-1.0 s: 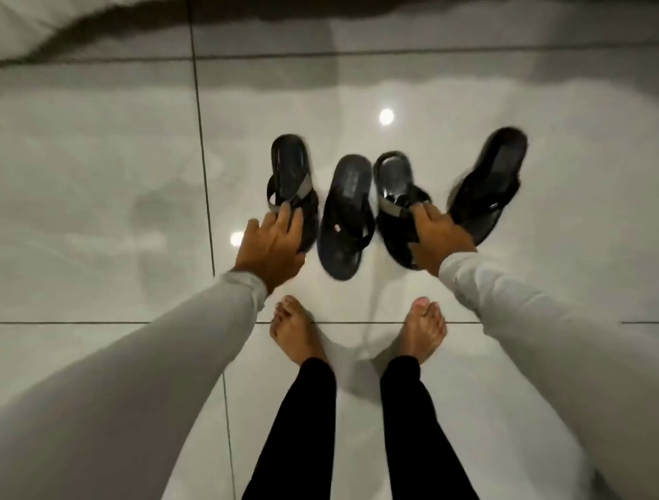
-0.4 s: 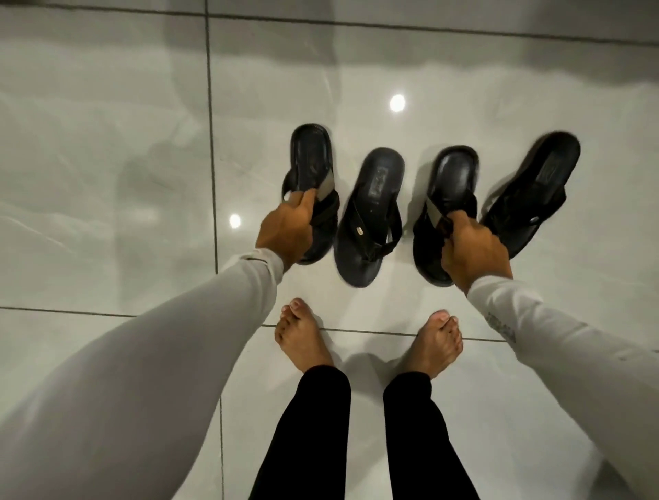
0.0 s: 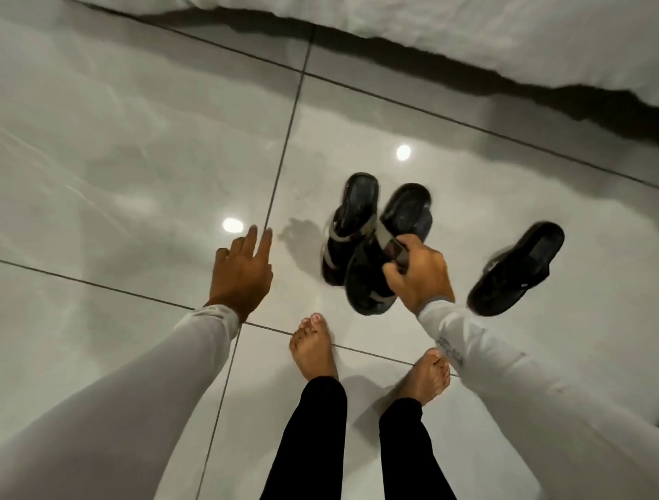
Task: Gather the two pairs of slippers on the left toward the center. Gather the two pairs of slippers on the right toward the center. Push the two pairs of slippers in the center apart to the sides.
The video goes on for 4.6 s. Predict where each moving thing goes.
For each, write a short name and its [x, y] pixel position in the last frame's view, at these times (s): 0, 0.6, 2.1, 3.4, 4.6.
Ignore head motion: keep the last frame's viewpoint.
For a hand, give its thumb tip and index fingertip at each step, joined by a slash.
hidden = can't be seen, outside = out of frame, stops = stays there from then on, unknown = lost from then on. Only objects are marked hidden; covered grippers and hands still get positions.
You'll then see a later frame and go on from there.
black sandal with grey straps: [348, 228] [289, 217] [316, 228] [316, 228] [298, 214]
black sandal with grey straps: [388, 248] [351, 228] stops
black flip-flop: [400, 256] [400, 256] [471, 263] [547, 249] [582, 236]
black flip-flop: [517, 269] [517, 269] [526, 280] [620, 262] [633, 250]
left hand: [263, 269]/[264, 232] [271, 247]/[270, 207] [483, 291]/[480, 283] [554, 284]/[557, 243] [321, 253]/[322, 212]
right hand: [390, 266]/[396, 247] [365, 265]/[364, 231] [513, 302]/[509, 295] [582, 290]/[591, 250] [389, 260]/[386, 215]

